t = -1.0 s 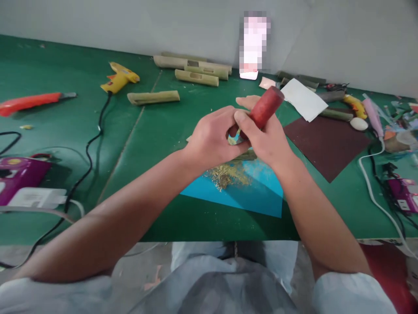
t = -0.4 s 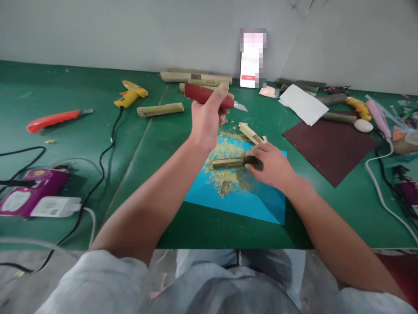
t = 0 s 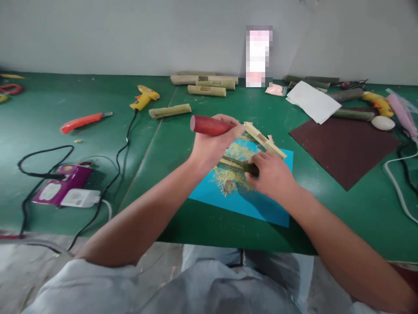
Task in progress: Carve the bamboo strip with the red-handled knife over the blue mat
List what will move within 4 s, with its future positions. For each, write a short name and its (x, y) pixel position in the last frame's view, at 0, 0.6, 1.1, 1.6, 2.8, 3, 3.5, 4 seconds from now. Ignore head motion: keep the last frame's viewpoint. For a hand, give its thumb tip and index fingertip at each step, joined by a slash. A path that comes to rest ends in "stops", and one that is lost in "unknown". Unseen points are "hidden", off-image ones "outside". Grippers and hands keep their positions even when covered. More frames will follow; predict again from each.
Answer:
red-handled knife: (219, 127) (221, 158) (220, 157) (230, 152) (231, 146) (229, 144) (230, 142) (229, 140)
dark green bamboo strip: (238, 165) (242, 169) (243, 169) (246, 169) (245, 168) stops
left hand: (243, 127)/(238, 128) (241, 154)/(238, 161) (241, 155)/(239, 163) (248, 151)/(242, 160) (247, 148)/(241, 154) stops
right hand: (249, 172)/(251, 167) (240, 174)/(248, 172) (241, 173)/(248, 172) (242, 170)/(248, 172) (243, 168)/(246, 171) (242, 169)/(245, 173) stops

